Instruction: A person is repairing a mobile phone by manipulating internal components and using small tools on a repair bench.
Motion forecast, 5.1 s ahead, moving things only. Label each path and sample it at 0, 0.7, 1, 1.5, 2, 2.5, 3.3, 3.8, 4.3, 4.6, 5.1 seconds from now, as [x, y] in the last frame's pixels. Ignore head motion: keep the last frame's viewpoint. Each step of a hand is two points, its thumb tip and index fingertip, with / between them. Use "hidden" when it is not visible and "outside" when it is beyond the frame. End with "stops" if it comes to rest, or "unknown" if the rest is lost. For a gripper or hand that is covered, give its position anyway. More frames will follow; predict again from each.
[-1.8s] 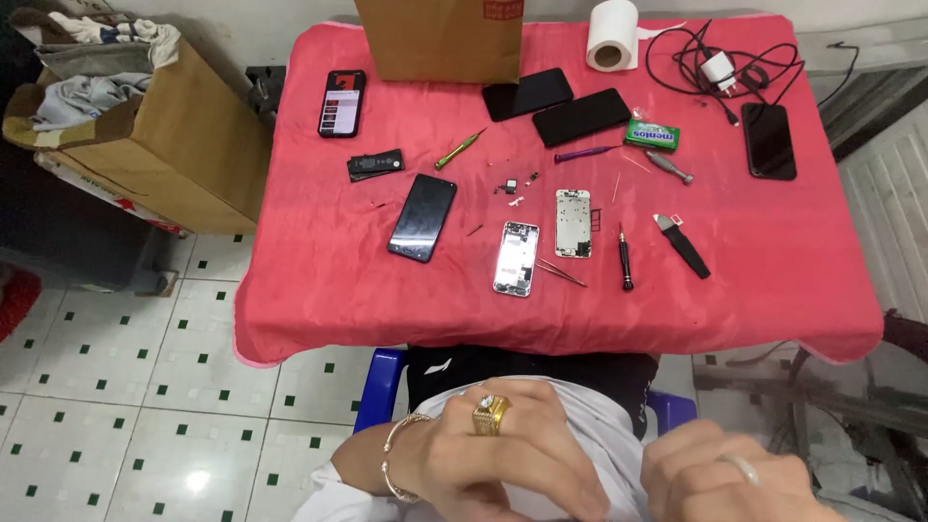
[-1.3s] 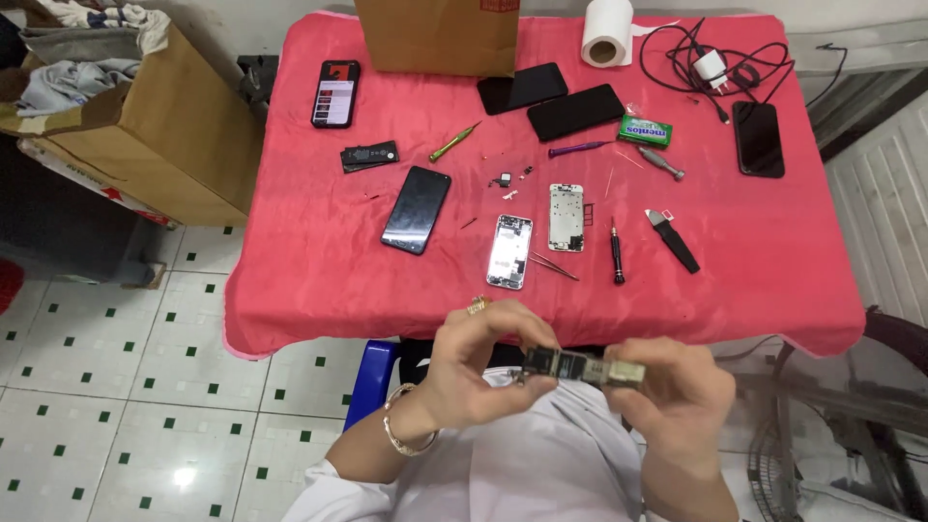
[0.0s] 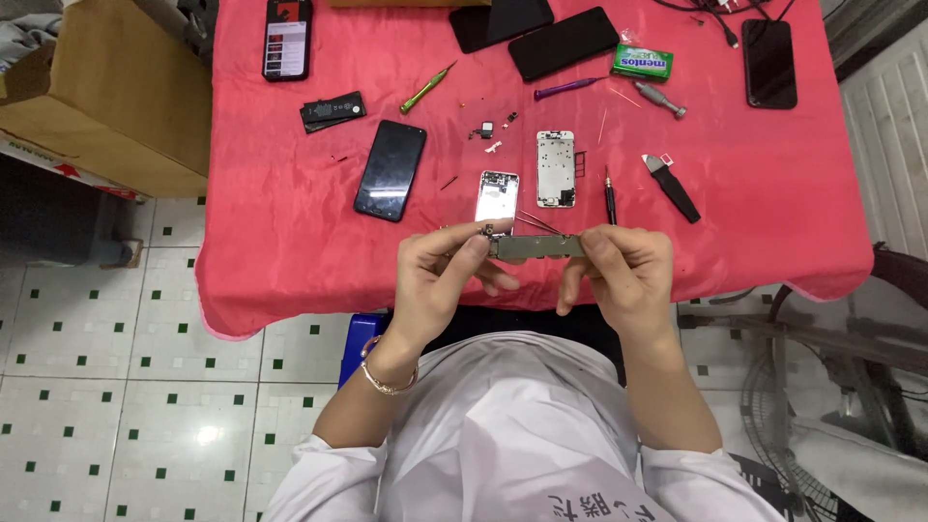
narrow phone logic board: [535, 246] [538, 256] [542, 268] [546, 274] [538, 281] [542, 291] [546, 279] [489, 269] [519, 235] [539, 264] [535, 280]
left hand: [487, 241]/[511, 222] [484, 256]/[491, 230] [486, 268]/[483, 248] [490, 282]/[485, 253] [492, 279]/[476, 265] [485, 282]/[477, 276] [494, 282]/[481, 256] [480, 224]/[476, 202] [482, 222]/[484, 189] [514, 284]/[489, 218] [523, 287]/[524, 257]
right hand: [588, 234]/[570, 267] [596, 244]/[576, 266] [600, 255]/[577, 275] [599, 262]/[582, 279] [554, 295]/[562, 279] [568, 304]/[573, 290] [573, 290]/[567, 279] [484, 305]/[480, 284] [534, 254]/[531, 277] [556, 279]/[559, 301] [559, 290]/[566, 316]

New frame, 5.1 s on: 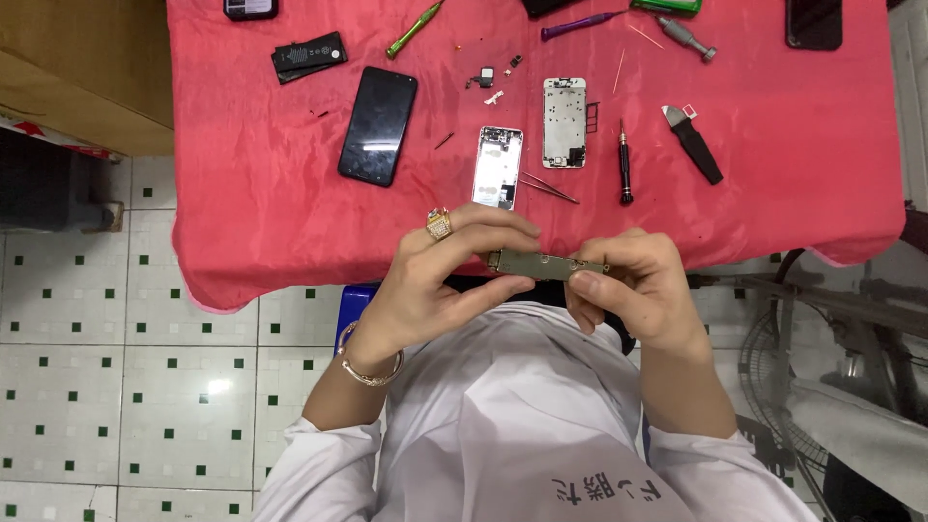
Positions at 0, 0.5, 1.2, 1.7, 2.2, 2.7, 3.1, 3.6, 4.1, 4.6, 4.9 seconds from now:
narrow phone logic board: [545, 267] [543, 261] [554, 243] [558, 244] [558, 241] [539, 222] [529, 213] [531, 220] stops
black-handled pry knife: [692, 144] [692, 144] [692, 144] [692, 144] [692, 144] [693, 139] [735, 113] [635, 275] [614, 274] [607, 275] [615, 274]
left hand: [532, 278]/[534, 244] [531, 277]/[529, 245] [537, 261]/[548, 247] [538, 264]/[547, 248] [538, 261]/[541, 240] [528, 247]/[509, 219] [519, 240]/[502, 209] [519, 244]/[503, 219] stops
right hand: [572, 277]/[579, 306] [577, 274]/[549, 278] [549, 251]/[563, 212] [553, 255]/[567, 226] [557, 251]/[566, 222] [704, 160]/[712, 146] [747, 134]/[743, 95] [616, 281]/[632, 240] [594, 285]/[610, 243] [592, 290]/[607, 244] [598, 282]/[613, 246]

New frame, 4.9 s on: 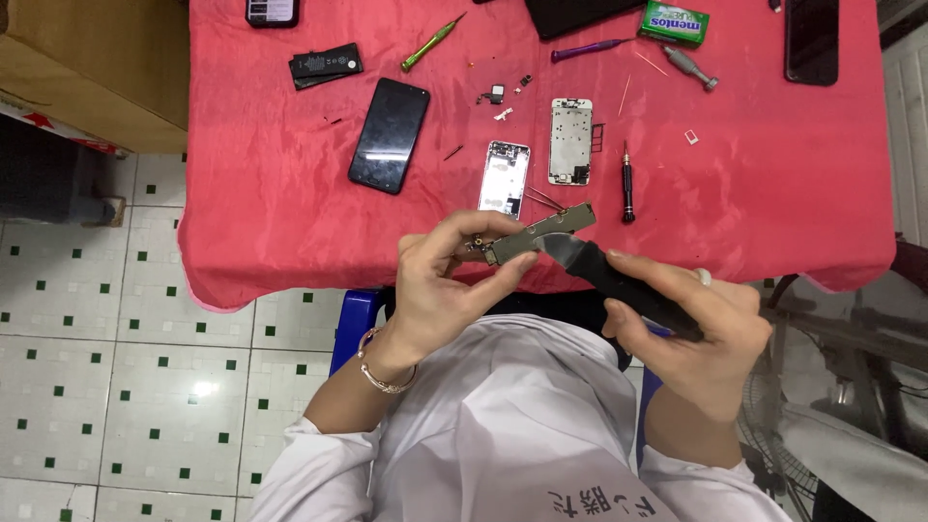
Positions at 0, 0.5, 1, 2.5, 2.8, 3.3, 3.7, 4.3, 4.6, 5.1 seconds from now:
narrow phone logic board: [539, 232] [537, 230] [538, 231] [541, 238] [545, 246] [546, 249] [525, 242] [532, 246] [532, 249] [536, 253]
black-handled pry knife: [619, 286] [611, 286] [611, 287] [615, 292] [608, 295] [605, 300] [655, 277] [671, 281] [650, 280] [619, 295]
left hand: [529, 256]/[513, 227] [532, 256]/[513, 229] [532, 259]/[513, 226] [529, 265]/[519, 231] [530, 270]/[522, 238] [524, 272]/[521, 242] [520, 272]/[496, 247] [522, 276]/[496, 255] [526, 277]/[500, 257] [528, 280]/[503, 259]
right hand: [602, 294]/[617, 260] [598, 298]/[608, 257] [598, 300]/[611, 259] [608, 302]/[608, 265] [601, 303]/[604, 267] [600, 306]/[602, 272] [672, 300]/[656, 252] [682, 280]/[654, 259] [654, 274]/[643, 246] [621, 283]/[612, 264]

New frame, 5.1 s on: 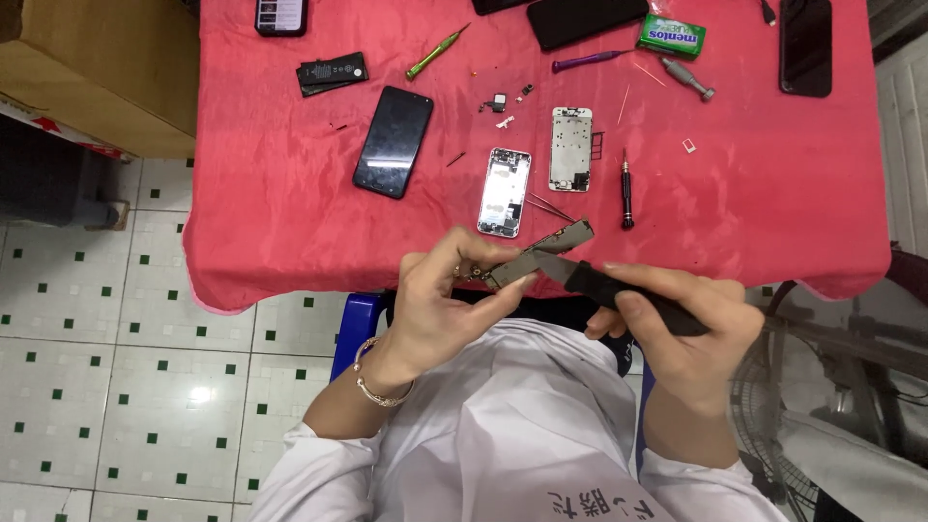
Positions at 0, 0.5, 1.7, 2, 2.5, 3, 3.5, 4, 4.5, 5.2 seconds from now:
narrow phone logic board: [538, 254] [538, 258] [547, 286] [558, 286] [558, 305] [562, 319] [561, 320] [558, 314] [555, 319] [555, 326]
black-handled pry knife: [619, 293] [608, 297] [693, 172] stops
left hand: [531, 281]/[506, 259] [527, 281]/[507, 260] [520, 271]/[526, 286] [529, 271]/[543, 255] [551, 319]/[549, 274] [556, 338]/[548, 294] [553, 337]/[545, 294] [550, 328]/[539, 287] [545, 335]/[534, 294] [550, 342]/[535, 303]
right hand: [621, 284]/[612, 265] [607, 295]/[602, 274] [624, 265]/[585, 258] [574, 302]/[579, 328] [577, 331]/[584, 349] [600, 354]/[587, 357] [603, 355]/[581, 354] [603, 351]/[588, 344] [603, 344]/[590, 336] [602, 349]/[589, 331]

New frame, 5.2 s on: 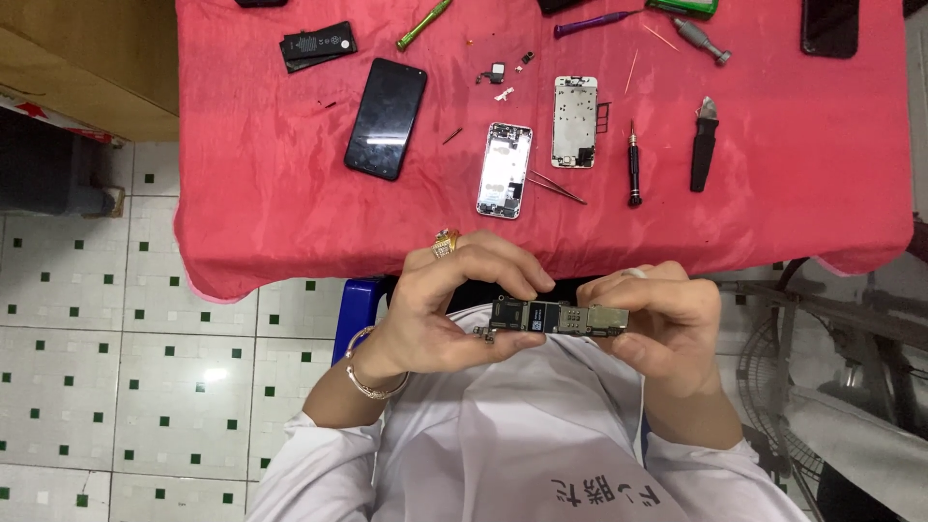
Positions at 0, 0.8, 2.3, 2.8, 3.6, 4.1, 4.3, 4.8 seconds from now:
narrow phone logic board: [558, 319] [556, 311] [515, 126] [519, 124] [521, 146] stops
left hand: [552, 341]/[535, 298] [549, 331]/[537, 293] [508, 128]/[507, 124] [510, 120]/[515, 117] [515, 142]/[520, 143] [509, 145]/[513, 144] [510, 135]/[512, 128] [507, 130]/[513, 126]
right hand: [609, 341]/[594, 321] [580, 337]/[576, 286] [525, 144]/[530, 122] [533, 159]/[529, 147] [527, 173]/[525, 168] [524, 171]/[525, 168] [529, 177]/[525, 160] [529, 134]/[525, 113]

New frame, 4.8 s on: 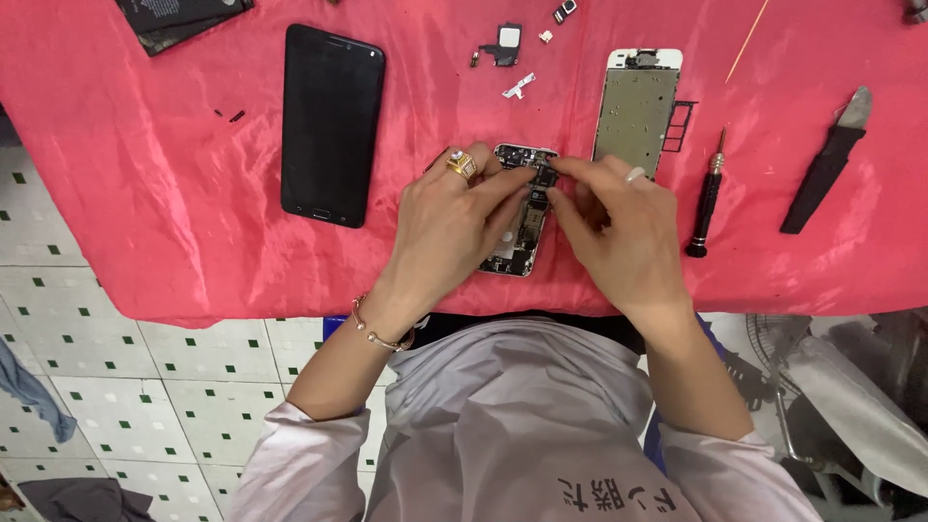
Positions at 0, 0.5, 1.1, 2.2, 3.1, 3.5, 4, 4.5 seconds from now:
left hand: [522, 187]/[532, 177] [522, 188]/[530, 180] [522, 190]/[532, 180] [524, 197]/[521, 183] [527, 210]/[531, 200] [529, 226]/[532, 209] [502, 208]/[492, 172] [493, 203]/[494, 185]
right hand: [556, 186]/[552, 162] [562, 179]/[555, 170] [556, 185]/[553, 175] [567, 180]/[558, 168] [548, 197]/[543, 186] [547, 205]/[548, 180] [540, 232]/[552, 180] [533, 234]/[553, 184]

